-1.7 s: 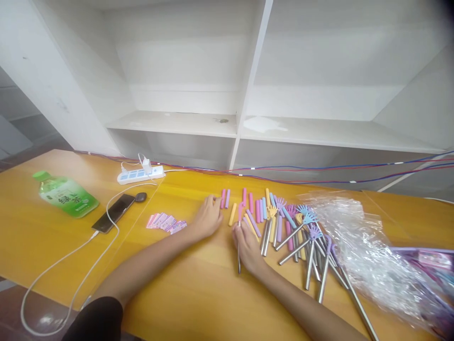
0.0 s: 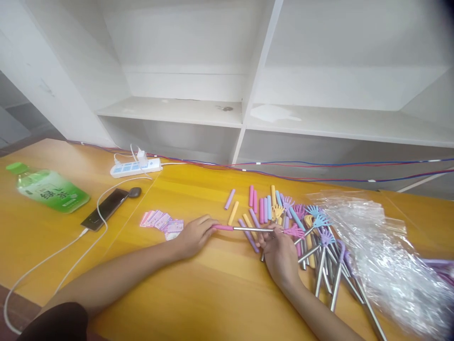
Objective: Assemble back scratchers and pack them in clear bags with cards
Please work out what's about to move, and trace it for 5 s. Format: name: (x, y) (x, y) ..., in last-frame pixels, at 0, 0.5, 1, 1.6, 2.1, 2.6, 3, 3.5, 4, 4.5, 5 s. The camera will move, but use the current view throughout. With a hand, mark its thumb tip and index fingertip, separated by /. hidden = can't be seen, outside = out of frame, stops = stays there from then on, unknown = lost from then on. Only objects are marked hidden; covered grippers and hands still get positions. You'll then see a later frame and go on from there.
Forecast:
pink hand-shaped back scratcher with telescopic metal shaft: (268, 230) (269, 234) (261, 233) (252, 237) (246, 241) (241, 244) (236, 246) (233, 245) (230, 235) (231, 228) (232, 238)
pink tubular handle grip: (221, 227) (219, 230) (220, 229) (219, 232) (220, 235) (220, 240) (221, 241) (219, 240) (215, 233) (214, 226) (209, 231)
left hand: (214, 229)/(221, 226) (212, 233)/(219, 229) (213, 232)/(220, 228) (213, 234)/(221, 230) (215, 237)/(223, 234) (216, 242)/(226, 238) (217, 243)/(226, 241) (218, 240)/(224, 238) (222, 237)/(215, 233) (220, 228)/(218, 230) (216, 234)/(215, 236)
right hand: (273, 227)/(268, 229) (272, 233)/(262, 233) (291, 227)/(284, 222) (279, 228)/(270, 237) (273, 232)/(264, 238) (269, 235)/(259, 242) (265, 240)/(254, 246) (260, 239)/(250, 246) (238, 238)/(237, 237) (240, 233)/(241, 233) (249, 243)/(243, 237)

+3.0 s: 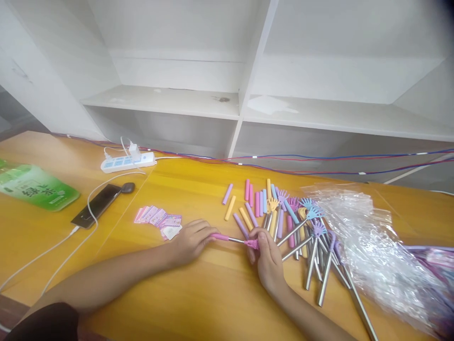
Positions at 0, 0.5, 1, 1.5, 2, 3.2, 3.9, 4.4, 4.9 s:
pink hand-shaped back scratcher with telescopic metal shaft: (233, 240) (230, 239) (226, 230) (228, 223) (228, 233) (261, 239) (263, 227) (259, 222) (236, 208)
pink tubular handle grip: (217, 236) (215, 234) (211, 228) (210, 221) (206, 227) (150, 208) (146, 203) (147, 201) (153, 194)
left hand: (214, 238)/(223, 235) (214, 235)/(220, 232) (218, 231)/(211, 227) (216, 223)/(215, 225) (213, 229)/(211, 231) (158, 209)/(162, 211) (158, 206)/(161, 205) (158, 203)/(164, 203) (173, 198)/(178, 199)
right hand: (261, 233)/(250, 239) (256, 233)/(246, 240) (235, 232)/(234, 232) (236, 227)/(237, 227) (245, 237)/(239, 231) (351, 268)/(358, 272) unknown

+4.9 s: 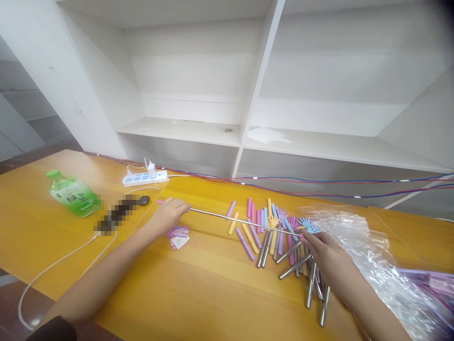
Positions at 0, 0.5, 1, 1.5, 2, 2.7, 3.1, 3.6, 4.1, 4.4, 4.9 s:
pink hand-shaped back scratcher with telescopic metal shaft: (240, 221) (234, 220) (227, 227) (228, 226) (230, 228) (230, 226) (232, 212) (239, 213) (253, 223) (260, 221) (260, 223)
pink tubular handle grip: (170, 205) (189, 212) (205, 220) (206, 221) (205, 222) (206, 218) (196, 203) (180, 197) (161, 200) stops
left hand: (186, 209)/(189, 210) (207, 217)/(208, 220) (223, 228)/(224, 229) (229, 229)/(227, 227) (230, 230)/(227, 230) (229, 228)/(227, 227) (216, 209)/(214, 209) (194, 200)/(195, 200) (174, 201)/(177, 203) (175, 200)/(179, 201) (178, 203)/(181, 203)
right hand: (305, 239)/(299, 230) (271, 232)/(266, 224) (239, 233)/(241, 231) (238, 230)/(236, 229) (237, 232)/(236, 233) (239, 230)/(237, 233) (257, 223)/(252, 222) (295, 233)/(288, 231) (348, 255)/(338, 248) (353, 248)/(362, 233) (349, 252)/(362, 253)

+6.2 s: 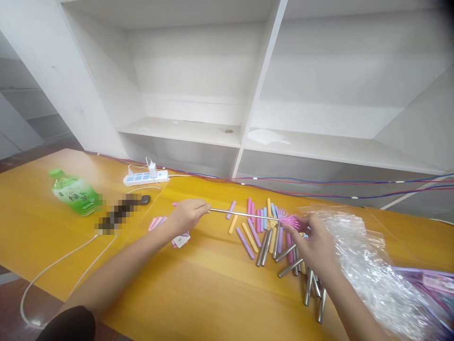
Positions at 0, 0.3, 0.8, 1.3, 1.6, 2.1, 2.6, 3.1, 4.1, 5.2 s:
pink hand-shaped back scratcher with telescopic metal shaft: (240, 215) (234, 216) (230, 219) (233, 224) (232, 223) (232, 220) (238, 220) (258, 225) (261, 221) (225, 224)
pink tubular handle grip: (185, 207) (202, 212) (206, 215) (208, 217) (208, 214) (207, 212) (182, 206) (160, 198) (164, 200) (206, 222)
left hand: (209, 210)/(208, 211) (226, 218)/(228, 217) (226, 221)/(231, 219) (229, 224)/(229, 224) (229, 223)/(227, 223) (227, 221)/(226, 219) (198, 208)/(198, 208) (178, 204)/(180, 204) (180, 202)/(184, 201) (226, 226)/(228, 224)
right hand: (285, 224)/(296, 225) (255, 221)/(259, 220) (245, 224)/(247, 213) (241, 229)/(239, 226) (240, 229)/(239, 229) (244, 228)/(242, 224) (294, 237)/(286, 230) (358, 252)/(348, 246) (347, 245)/(344, 242) (235, 226)/(234, 219)

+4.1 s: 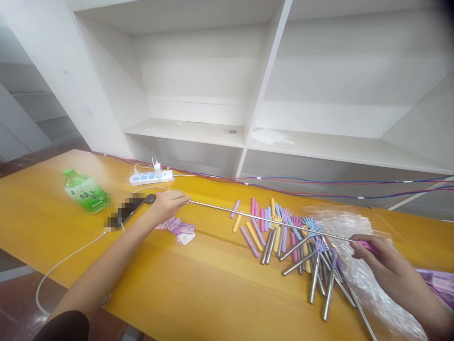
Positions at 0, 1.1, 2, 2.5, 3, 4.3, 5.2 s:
pink hand-shaped back scratcher with telescopic metal shaft: (265, 220) (230, 223) (231, 225) (233, 226) (233, 222) (255, 212) (230, 223)
pink tubular handle grip: (170, 198) (211, 220) (213, 227) (215, 229) (217, 229) (255, 234) (238, 242)
clear plastic packaging bag: hidden hidden hidden hidden outside (211, 189) (213, 192)
left hand: (186, 201)/(190, 200) (231, 225)/(233, 223) (231, 230)/(233, 228) (233, 229)/(234, 229) (232, 223)/(238, 215) (223, 198)/(223, 199) (218, 192)/(227, 200)
right hand: (353, 244)/(350, 242) (240, 225)/(239, 218) (271, 212)/(271, 208) unknown

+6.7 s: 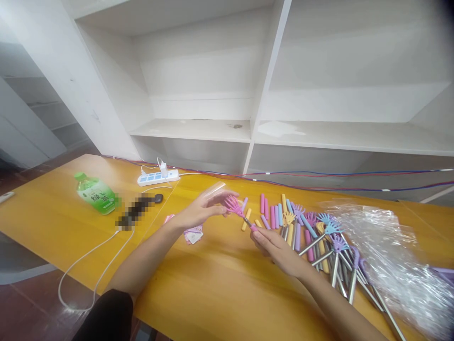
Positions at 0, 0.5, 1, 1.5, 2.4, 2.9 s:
pink hand-shaped back scratcher with telescopic metal shaft: (249, 223) (249, 224) (252, 224) (245, 216) (237, 201) (239, 203)
pink tubular handle grip: (261, 236) (262, 237) (264, 238) (254, 232) (245, 218) (246, 217)
clear plastic packaging bag: (217, 192) (217, 191) (226, 196) (232, 198) (231, 193) (237, 203)
left hand: (231, 211)/(239, 196) (225, 193)/(230, 193) (236, 206)/(239, 202) (251, 226)/(251, 223) (258, 238)/(255, 235) (250, 223)/(254, 230)
right hand: (252, 233)/(258, 246) (253, 233)/(261, 246) (254, 231)/(260, 246) (249, 233)/(241, 224) (251, 235)/(258, 239) (251, 233)/(256, 237)

